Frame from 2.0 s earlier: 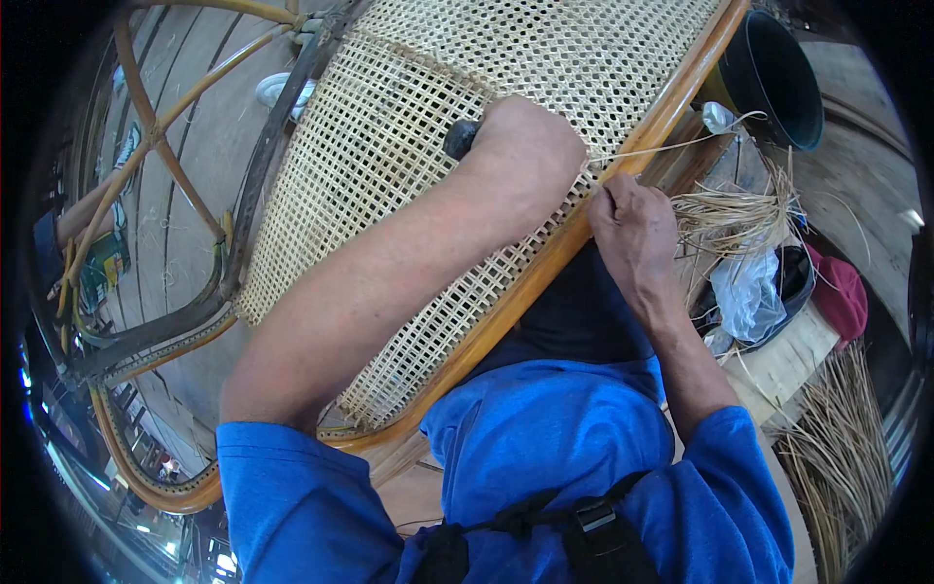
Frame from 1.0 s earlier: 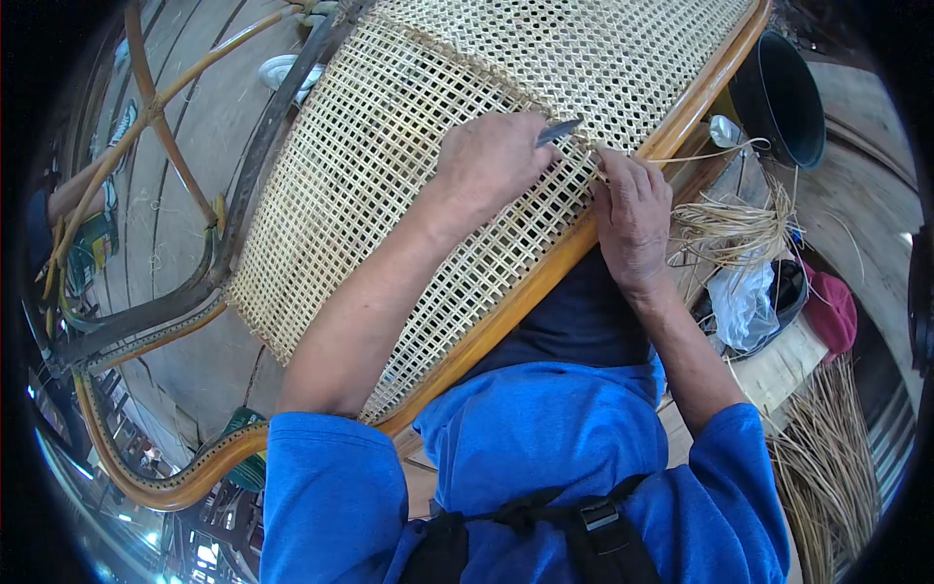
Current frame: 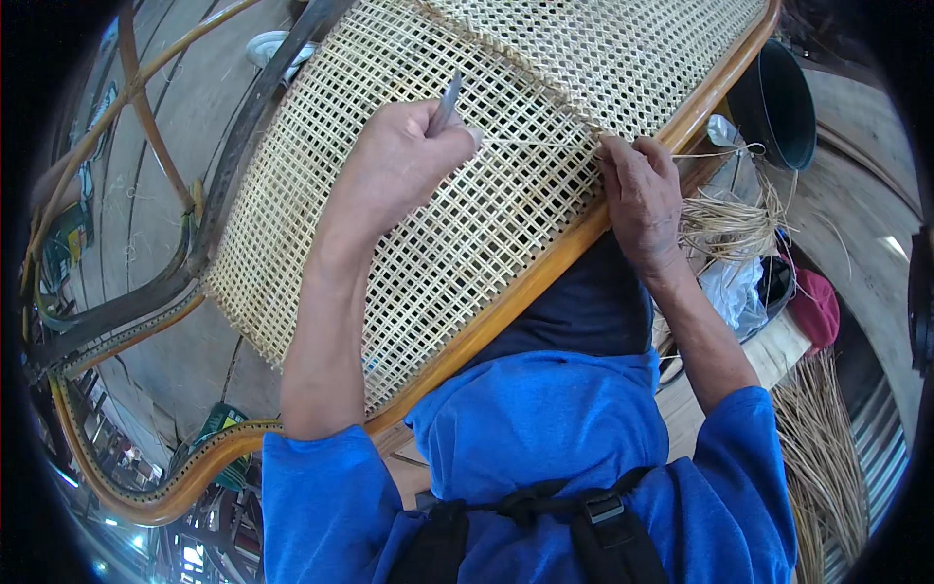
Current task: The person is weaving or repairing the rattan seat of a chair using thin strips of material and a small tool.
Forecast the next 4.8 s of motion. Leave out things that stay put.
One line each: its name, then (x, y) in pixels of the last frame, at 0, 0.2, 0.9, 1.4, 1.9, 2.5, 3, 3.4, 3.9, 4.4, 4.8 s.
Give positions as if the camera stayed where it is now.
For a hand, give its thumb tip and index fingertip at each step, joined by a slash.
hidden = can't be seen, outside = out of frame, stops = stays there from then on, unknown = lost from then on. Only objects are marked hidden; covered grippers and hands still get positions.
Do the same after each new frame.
small knife with black handle: (436, 124) (365, 166) (495, 155) (469, 120) (460, 113) (459, 132) (520, 178) (481, 124) (405, 115) (404, 136) (429, 130)
thin rattan strip: (591, 143) (573, 145) (614, 160) (626, 160) (610, 155) (622, 153) (619, 159) (632, 163) (601, 154) (524, 156) (614, 161)
left hand: (453, 133)/(434, 151) (405, 137)/(387, 158) (516, 170)/(478, 178) (548, 143)/(541, 147) (544, 138)/(536, 141) (532, 146)/(517, 139) (523, 190)/(507, 194) (553, 155)/(542, 161) (503, 131)/(475, 129) (506, 145)/(458, 137) (523, 146)/(510, 149)
right hand: (607, 165)/(607, 139) (642, 159)/(653, 134) (579, 201)/(578, 188) (611, 178)/(616, 193) (604, 167)/(611, 183) (640, 159)/(638, 162) (602, 159)/(612, 176) (598, 168)/(609, 188) (584, 156)/(602, 130) (545, 158)/(553, 152) (578, 175)/(600, 200)

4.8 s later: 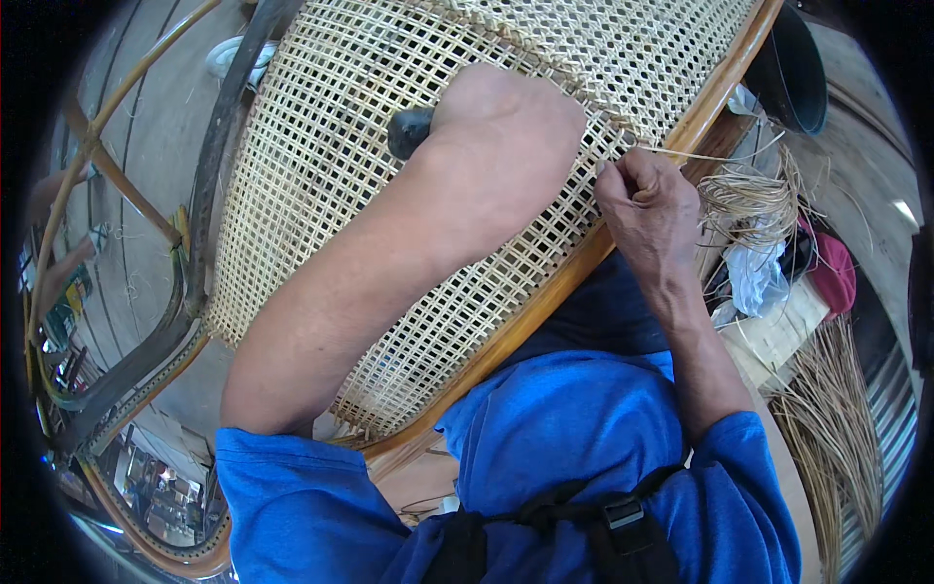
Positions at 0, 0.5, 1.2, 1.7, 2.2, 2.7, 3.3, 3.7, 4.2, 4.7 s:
small knife with black handle: (422, 131) (427, 115) (446, 120) (319, 128) (492, 125) (476, 119) (462, 157) (514, 129) (509, 125) (507, 112)
left hand: (537, 141)/(521, 144) (547, 139)/(514, 135) (520, 157)/(511, 154) (462, 128)/(434, 127) (528, 137)/(493, 139) (502, 130)/(473, 151) (506, 142)/(505, 131) (521, 142)/(498, 140) (524, 140)/(494, 152) (523, 139)/(494, 155)
right hand: (601, 167)/(626, 193) (585, 158)/(604, 166) (580, 160)/(595, 184) (639, 171)/(651, 145) (606, 166)/(606, 149) (603, 169)/(610, 152) (609, 166)/(615, 159) (618, 163)/(624, 158) (609, 165)/(617, 164) (605, 168)/(612, 166)

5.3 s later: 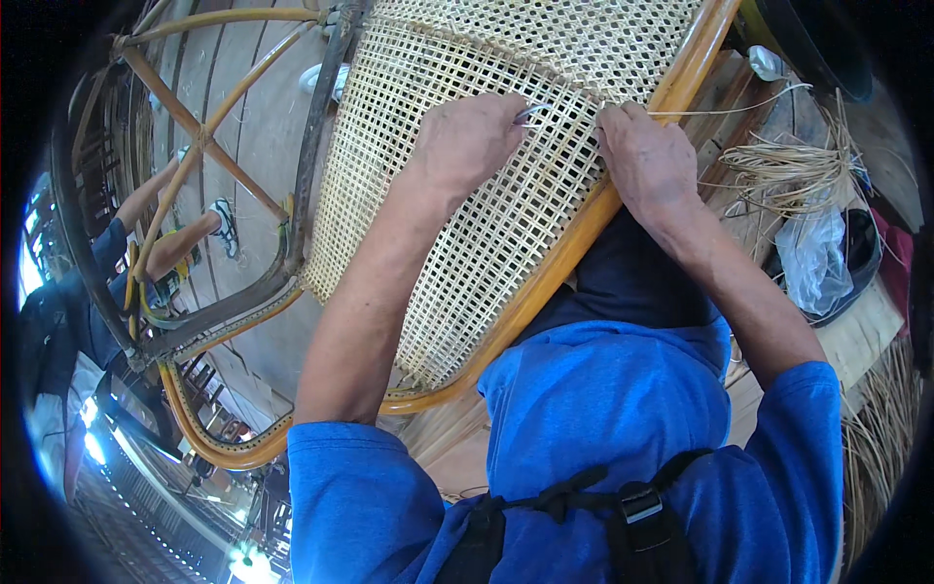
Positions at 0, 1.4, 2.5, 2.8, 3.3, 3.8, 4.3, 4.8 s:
small knife with black handle: (517, 117) (493, 139) (452, 140) (466, 129) (490, 118) (491, 117) (476, 122) (450, 156)
thin rattan strip: (620, 115) (599, 116) (587, 118) (556, 123) (569, 118) (573, 116) (624, 122) (631, 116)
left hand: (526, 134)/(510, 122) (526, 128)/(505, 141) (478, 142)/(464, 163) (480, 140)/(472, 157) (497, 129)/(488, 145) (499, 133)/(492, 147) (495, 133)/(484, 150) (480, 121)/(467, 141)
right hand: (613, 141)/(612, 134) (605, 127)/(614, 125) (645, 117)/(626, 97) (621, 113)/(593, 106) (617, 104)/(624, 112) (620, 111)/(591, 94) (669, 75)/(656, 45) (703, 111)/(707, 95)

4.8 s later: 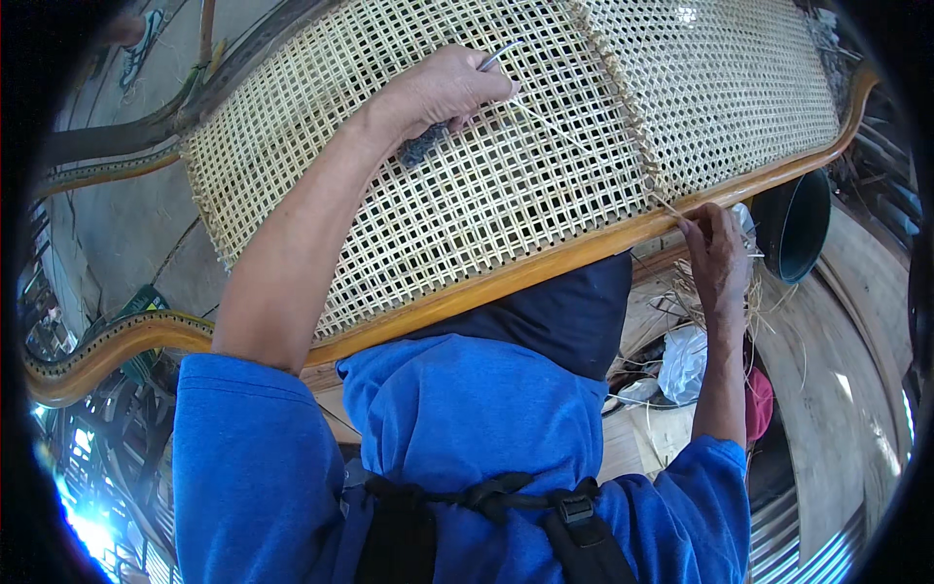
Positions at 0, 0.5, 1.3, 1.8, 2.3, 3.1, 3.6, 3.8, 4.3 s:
small knife with black handle: (457, 99) (454, 98) (212, 272) (251, 260) (219, 211) (526, 108) (461, 67) (490, 78) (496, 73)
thin rattan strip: (642, 188) (650, 192) (518, 98) (332, 35) (830, 246) (619, 156) (652, 177) stops
left hand: (514, 92)/(487, 100) (511, 75)/(478, 87) (202, 225)/(209, 238) (238, 237)/(256, 251) (208, 140)/(231, 140) (531, 123)/(509, 113) (545, 102)/(531, 105) (538, 100)/(524, 105) (549, 123)/(543, 126)
right hand: (686, 221)/(696, 211) (695, 240)/(702, 258) (518, 102)/(524, 110) (329, 43)/(336, 47) unknown

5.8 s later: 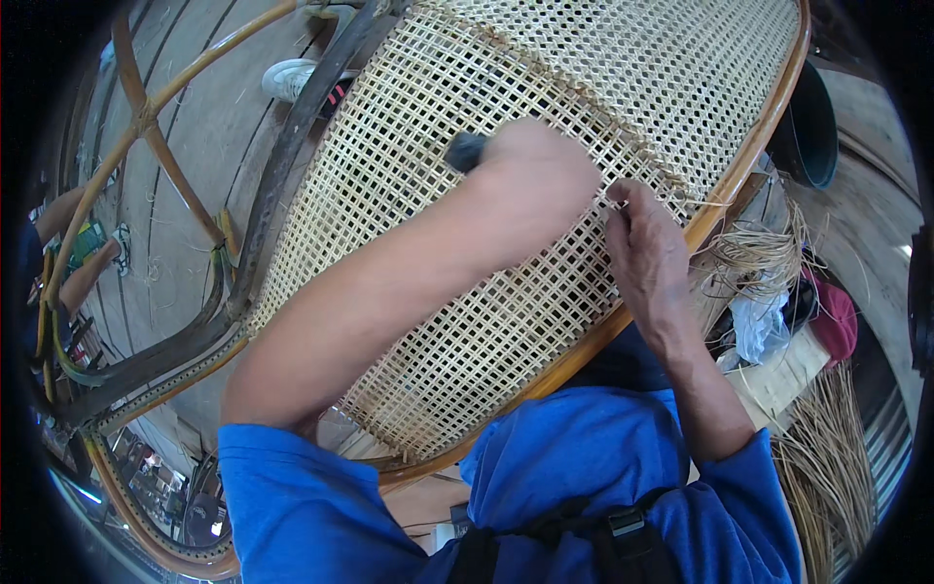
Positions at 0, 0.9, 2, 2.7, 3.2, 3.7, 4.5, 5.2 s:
small knife with black handle: (479, 153) (420, 167) (473, 158) (393, 155) (406, 176) (449, 155) (368, 154) (494, 175)
thin rattan strip: (620, 201) (599, 190) (681, 204) (591, 191) (574, 203) (577, 199) (574, 189) (622, 222)
left hand: (537, 200)/(533, 200) (537, 192)/(494, 181) (544, 199)/(534, 198) (509, 181)/(471, 175) (509, 200)/(486, 196) (520, 195)/(515, 192) (481, 191)/(450, 185) (530, 187)/(491, 199)
right hand: (613, 213)/(614, 195) (601, 215)/(590, 187) (591, 205)/(603, 215) (590, 205)/(585, 182) (569, 213)/(581, 213) (576, 208)/(587, 214) (580, 199)/(584, 183) (685, 268)/(702, 265)

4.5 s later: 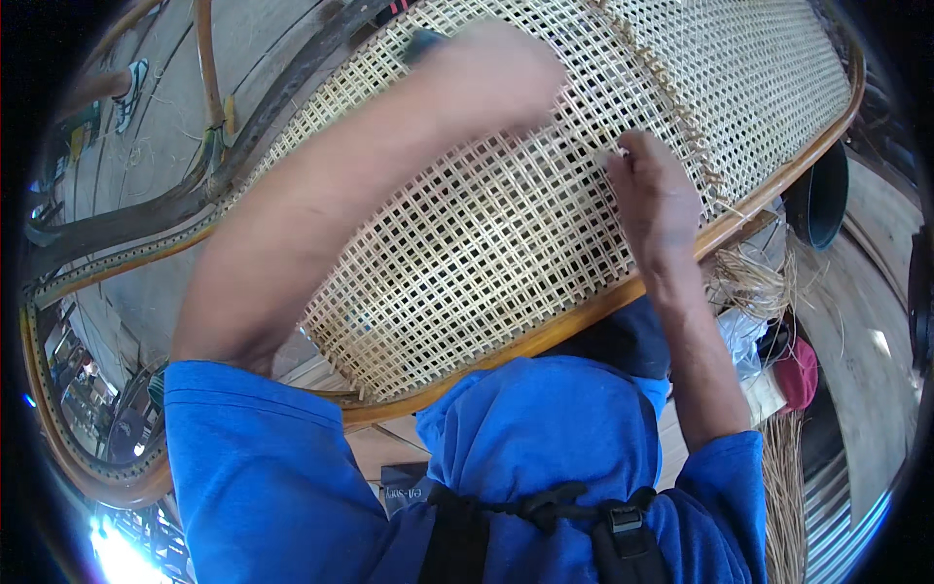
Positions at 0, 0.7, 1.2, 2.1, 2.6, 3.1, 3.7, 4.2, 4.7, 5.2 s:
small knife with black handle: (435, 51) (546, 116) (533, 127) (244, 119) (510, 119) (533, 137) (534, 130) (646, 256) (676, 221) (664, 233)
thin rattan strip: (620, 152) (661, 191) (635, 164) (517, 162) (588, 150) (574, 148) (577, 149) (538, 136) stops
left hand: (536, 122)/(504, 108) (579, 137)/(534, 138) (551, 134)/(513, 151) (271, 93)/(253, 121) (529, 127)/(515, 101) (549, 149)/(530, 137) (572, 150)/(527, 158) (673, 220)/(678, 235) (623, 195)/(628, 161) (649, 234)/(651, 235)
right hand: (621, 164)/(630, 151) (703, 255)/(715, 260) (722, 242)/(721, 253) (658, 200)/(661, 180) (741, 228)/(755, 209) (740, 223)/(730, 225) (745, 220)/(733, 223) (674, 299)/(671, 249) (679, 253)/(684, 213) (667, 270)/(672, 228)

